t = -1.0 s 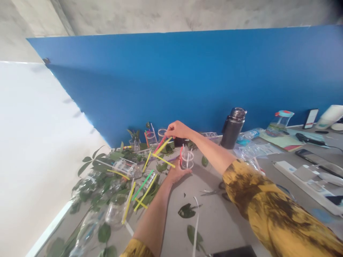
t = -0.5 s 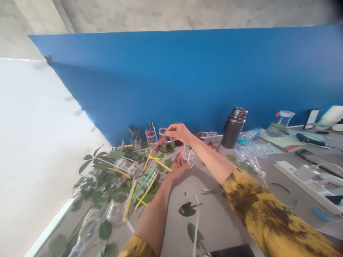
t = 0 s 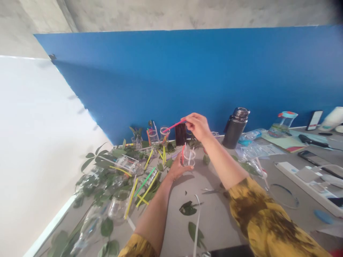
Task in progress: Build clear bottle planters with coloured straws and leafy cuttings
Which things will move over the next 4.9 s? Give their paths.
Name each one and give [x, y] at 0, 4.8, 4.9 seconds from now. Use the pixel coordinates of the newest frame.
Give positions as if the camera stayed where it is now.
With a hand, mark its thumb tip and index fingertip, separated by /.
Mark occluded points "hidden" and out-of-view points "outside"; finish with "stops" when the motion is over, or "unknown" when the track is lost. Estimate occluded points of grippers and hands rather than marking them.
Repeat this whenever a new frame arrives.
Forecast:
pink-red straw: [174, 126] [191, 155] [191, 155]
right hand: [185, 117]/[187, 122] [190, 158]/[193, 161] [190, 158]/[193, 160]

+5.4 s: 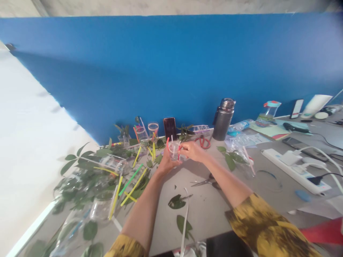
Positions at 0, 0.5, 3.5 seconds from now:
yellow straw: [154, 151] [154, 151] [149, 126]
right hand: [178, 151]/[180, 154] [176, 150]/[177, 152] [146, 130]/[148, 130]

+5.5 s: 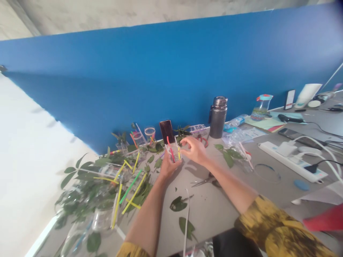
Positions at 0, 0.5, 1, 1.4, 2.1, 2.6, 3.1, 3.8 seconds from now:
right hand: [182, 150]/[181, 144] [180, 153]/[177, 152] [181, 156]/[181, 154] [179, 157]/[180, 155] [180, 157]/[181, 157] [178, 158]/[179, 158] stops

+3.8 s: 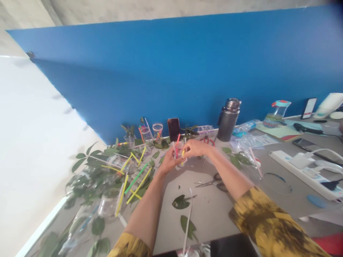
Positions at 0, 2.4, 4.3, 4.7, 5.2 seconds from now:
clear plastic bottle planter: [180, 154] [179, 154] [179, 151] [177, 148] [176, 148]
pink-red straw: [175, 153] [177, 154] [178, 148] [175, 144] [176, 145]
yellow straw: [183, 153] [182, 154] [183, 152] [180, 147] [182, 147]
left hand: [186, 159]/[181, 143] [189, 162]/[184, 149] [184, 159]/[178, 143] [180, 154]/[178, 144] [180, 153]/[177, 145]
right hand: [184, 157]/[186, 158] [184, 155]/[183, 154] [184, 146]/[185, 148] stops

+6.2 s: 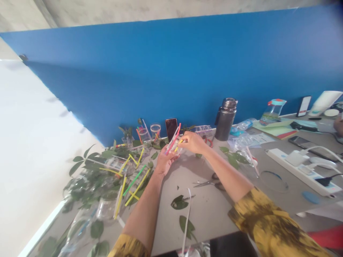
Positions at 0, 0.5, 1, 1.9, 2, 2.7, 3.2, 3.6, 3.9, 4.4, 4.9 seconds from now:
pink-red straw: [171, 146] [172, 145] [174, 149] [181, 152] [181, 152] [182, 152] [182, 152] [182, 152] [183, 152] [181, 153] [179, 153]
left hand: [176, 152]/[173, 144] [174, 152]/[169, 143] [163, 146]/[174, 146] [172, 150]/[168, 144] [173, 151]/[168, 144] [163, 146]/[171, 144] [164, 146]/[171, 144] [171, 149]/[171, 145] stops
right hand: [178, 145]/[179, 146] [178, 145]/[179, 146] [179, 149]/[178, 149] [180, 143]/[183, 145] [181, 143]/[184, 147] [183, 141]/[190, 144] [181, 141]/[192, 144] [179, 142]/[185, 146] [179, 144]/[185, 147] [179, 146]/[186, 149] [178, 146]/[181, 149]

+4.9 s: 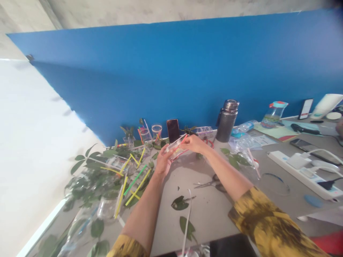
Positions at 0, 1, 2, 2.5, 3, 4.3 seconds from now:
pink-red straw: [180, 153] [176, 160] [180, 154] [182, 151] stops
green leafy cutting: [199, 156] [199, 156] [199, 156] [199, 156] [199, 154] [178, 130]
left hand: [173, 150]/[169, 144] [170, 148]/[170, 147] [183, 159]/[172, 144] [177, 157]/[170, 145] [176, 159]/[167, 145] [180, 160]/[172, 144]
right hand: [179, 146]/[182, 149] [181, 153]/[182, 154] [176, 153]/[177, 153] [187, 131]/[188, 137] [204, 153]/[197, 152] [175, 136]/[176, 138]

